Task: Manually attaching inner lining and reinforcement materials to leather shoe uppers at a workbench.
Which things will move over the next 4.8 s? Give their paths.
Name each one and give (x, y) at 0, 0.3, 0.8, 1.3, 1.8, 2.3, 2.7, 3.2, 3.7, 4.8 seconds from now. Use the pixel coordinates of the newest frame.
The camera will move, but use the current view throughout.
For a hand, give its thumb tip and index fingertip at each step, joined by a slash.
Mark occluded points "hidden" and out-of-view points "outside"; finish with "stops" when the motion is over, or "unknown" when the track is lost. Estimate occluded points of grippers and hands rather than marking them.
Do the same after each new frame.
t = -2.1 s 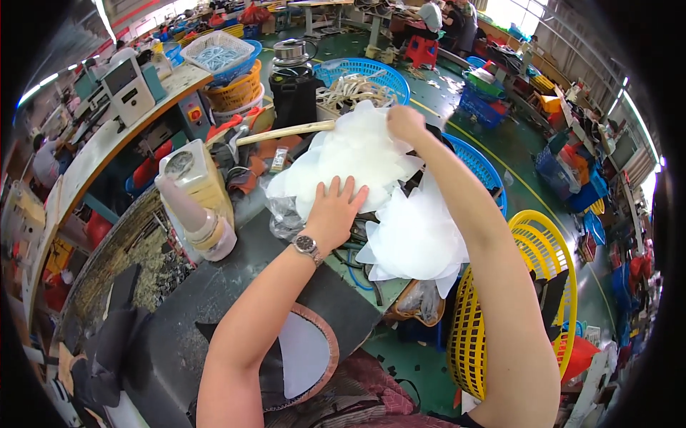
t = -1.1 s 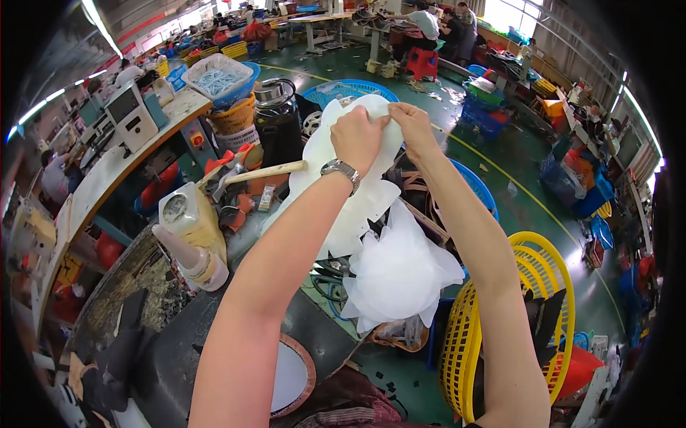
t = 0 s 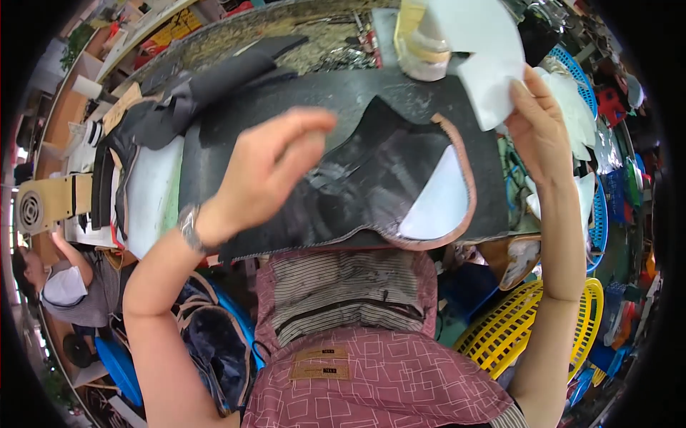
black leather boot upper with tan trim: (359, 187) (318, 237) (319, 181) (319, 181) (319, 181) (258, 146) (191, 232) (272, 188) (267, 193) (267, 193)
white notched half-moon reinforcement piece: (488, 43) (279, 195) (299, 225) (305, 230) (294, 229) hidden hidden hidden hidden hidden
small metal buckle ornament: hidden hidden hidden hidden hidden hidden hidden (357, 59) (311, 73) (285, 251)
left hand: (328, 147)/(334, 126) (254, 237)/(259, 215) (263, 224)/(260, 203) (276, 259)/(291, 236) (289, 254)/(292, 243) (155, 255)/(132, 195) (160, 211)/(150, 192) (318, 138)/(324, 135) (283, 103)/(277, 84) (281, 245)/(286, 246)
right hand: (516, 86)/(498, 61) (318, 187)/(312, 163) (322, 209)/(324, 201) (324, 225)/(330, 215) (312, 251)/(309, 231) (293, 227)/(288, 204) (341, 67)/(339, 57) (353, 58)/(364, 52) (319, 73)/(313, 52) (286, 257)/(290, 242)

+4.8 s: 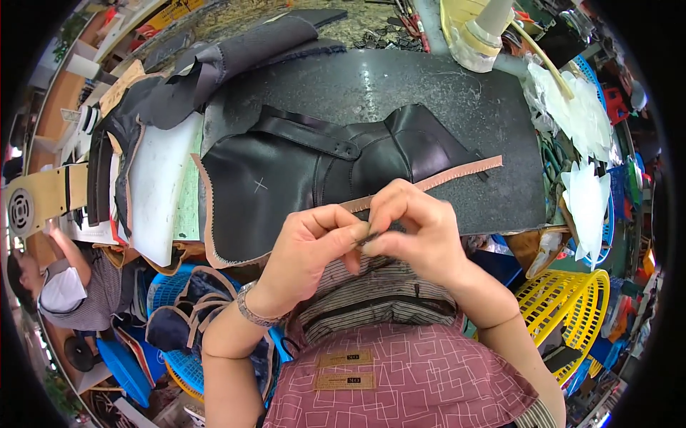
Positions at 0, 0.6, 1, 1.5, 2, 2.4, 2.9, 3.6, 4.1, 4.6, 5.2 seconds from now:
black leather boot upper with tan trim: (332, 171) (332, 171) (332, 171) (336, 173) (361, 122) (367, 104) (365, 97) (392, 100) (381, 100) (375, 112) (356, 110)
small metal buckle ornament: (364, 240) (383, 265) (359, 280) (367, 190) (440, 266) (421, 183) (428, 187) (437, 159) (432, 150) (423, 152) (398, 150)
left hand: (358, 233)/(365, 233) (378, 277)/(378, 247) (361, 259)/(367, 264) (333, 140)/(336, 113) (366, 121)/(356, 122) (384, 164)/(395, 132) (405, 176)/(412, 135) (409, 148)/(420, 132) (404, 148)/(406, 131) (401, 173)/(397, 147) (400, 188)/(386, 132)
right hand: (365, 247)/(374, 229) (388, 260)/(380, 253) (364, 286)/(365, 270) (376, 194)/(380, 186) (420, 279)/(435, 258) (422, 196)/(423, 178) (442, 198)/(432, 177) (455, 157)/(438, 156) (453, 146)/(434, 142) (442, 147)/(427, 147) (409, 146)/(401, 142)

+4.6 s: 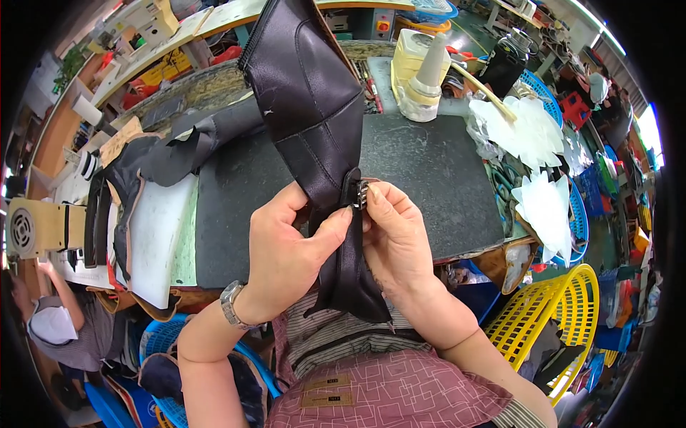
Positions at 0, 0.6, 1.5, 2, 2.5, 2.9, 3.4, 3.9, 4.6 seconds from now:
black leather boot upper with tan trim: (327, 171) (315, 171) (327, 172) (364, 175) (378, 174) (347, 169) (346, 181) (374, 191) (383, 186)
small metal buckle ornament: (361, 195) (345, 196) (358, 183) (394, 181) (401, 179) (371, 187) (375, 191) (398, 203) (409, 196)
left hand: (346, 211)/(342, 194) (345, 221)/(333, 184) (343, 207)/(346, 185) (361, 209)/(367, 187) (369, 206)/(374, 191) (364, 210)/(354, 185) (353, 214)/(359, 197) (368, 223)/(366, 214) (372, 219)/(378, 207)
right hand: (374, 189)/(364, 190) (352, 192)/(348, 190) (363, 176)/(354, 185) (395, 187)/(363, 175) (392, 171)/(376, 172) (372, 184)/(377, 191) (379, 184)/(368, 197) (414, 204)/(382, 199) (411, 199)/(393, 190)

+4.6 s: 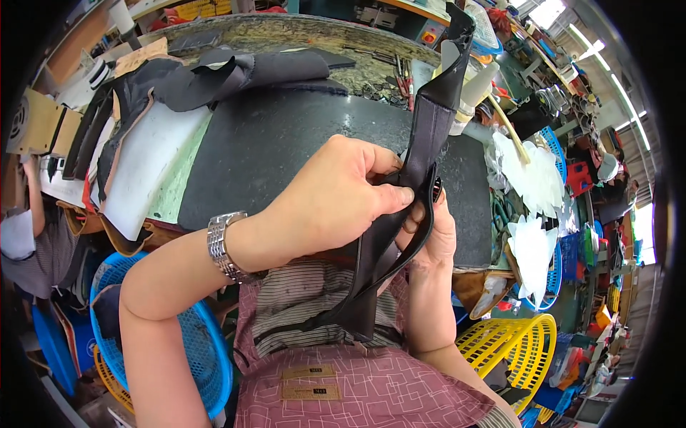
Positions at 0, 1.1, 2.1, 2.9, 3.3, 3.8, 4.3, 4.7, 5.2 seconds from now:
black leather boot upper with tan trim: (418, 171) (393, 165) (374, 156) (371, 176) (368, 174) (364, 176) (352, 171) (351, 188) (364, 193)
small metal buckle ornament: (436, 189) (418, 178) (388, 197) (369, 231) (368, 225) (365, 213) (359, 211) (351, 243) (356, 248)
left hand: (402, 197)/(408, 189) (398, 189)/(403, 186) (384, 213)/(384, 173) (374, 199)/(373, 203) (367, 200)/(368, 192) (370, 225)/(374, 194) (364, 231)/(364, 192) (337, 213)/(348, 210) (354, 215)/(363, 213)
right hand: (439, 192)/(421, 180) (426, 183)/(417, 187) (385, 200)/(395, 181) (365, 240)/(389, 231) (367, 236)/(386, 224) (363, 221)/(381, 207) (365, 219)/(379, 210) (350, 251)/(368, 234) (360, 257)/(374, 253)

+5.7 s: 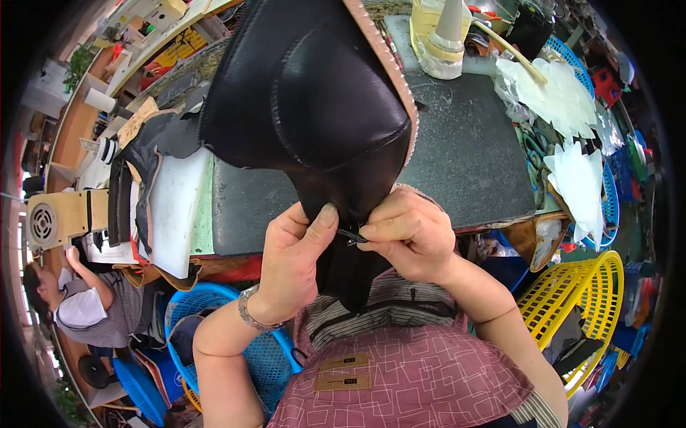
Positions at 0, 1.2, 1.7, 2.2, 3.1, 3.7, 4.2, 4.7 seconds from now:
black leather boot upper with tan trim: (341, 182) (354, 199) (349, 197) (377, 178) (344, 161) (365, 185) (361, 175) (361, 175)
white notched half-moon reinforcement piece: hidden hidden hidden hidden (398, 155) (429, 176) (425, 167) (425, 167)
small metal buckle ornament: (352, 236) (345, 258) (351, 246) hidden hidden hidden hidden hidden
left hand: (330, 209)/(349, 199) (332, 220)/(351, 215) (329, 221)/(348, 209) (356, 256)/(360, 233) (346, 182)/(348, 184) (370, 231)/(382, 216) (373, 234)/(383, 218) (373, 236)/(381, 222)
right hand: (358, 246)/(367, 234) (361, 258)/(358, 253) (359, 252)/(364, 245) (366, 245)/(374, 229) (410, 195)/(404, 169) (422, 232)/(401, 207) (428, 229)/(402, 200) (423, 232)/(410, 214)

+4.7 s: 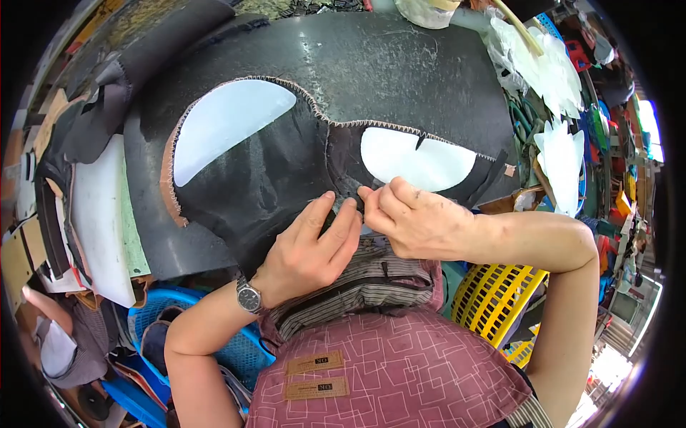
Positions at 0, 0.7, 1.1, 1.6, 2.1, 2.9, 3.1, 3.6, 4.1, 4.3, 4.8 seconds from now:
black leather boot upper with tan trim: (322, 166) (322, 166) (322, 166) (317, 163) (356, 277) (229, 119) (229, 132) (234, 134) (250, 380) outside (345, 303)
white notched half-moon reinforcement piece: (417, 159) (417, 159) (417, 159) (432, 147) hidden hidden hidden hidden hidden hidden hidden
small metal buckle ornament: hidden hidden hidden hidden (468, 291) (289, 114) (279, 120) (277, 116) hidden hidden hidden
grey fabric lining with pale tape strip: (145, 59) (145, 59) (145, 59) (145, 59) (156, 34) outside (145, 26) hidden (78, 107) (330, 183) (373, 175)
grey fabric lining with pale tape strip: hidden hidden hidden hidden (80, 130) (62, 163) (85, 153) (73, 156) stops
left hand: (342, 231)/(352, 215) (333, 221)/(343, 207) (343, 227)/(346, 211) (305, 248)/(308, 227) (155, 39)/(133, 53) (117, 23)/(123, 16) (129, 51)/(134, 50) unknown
right hand: (401, 219)/(384, 197) (396, 214)/(363, 187) (399, 213)/(368, 182) (386, 227)/(361, 173) (399, 263)/(380, 210) (198, 102)/(183, 76) (195, 119)/(200, 97) (204, 120)/(213, 97) (292, 361)/(292, 324) (409, 425)/(382, 394) (394, 272)/(392, 270)

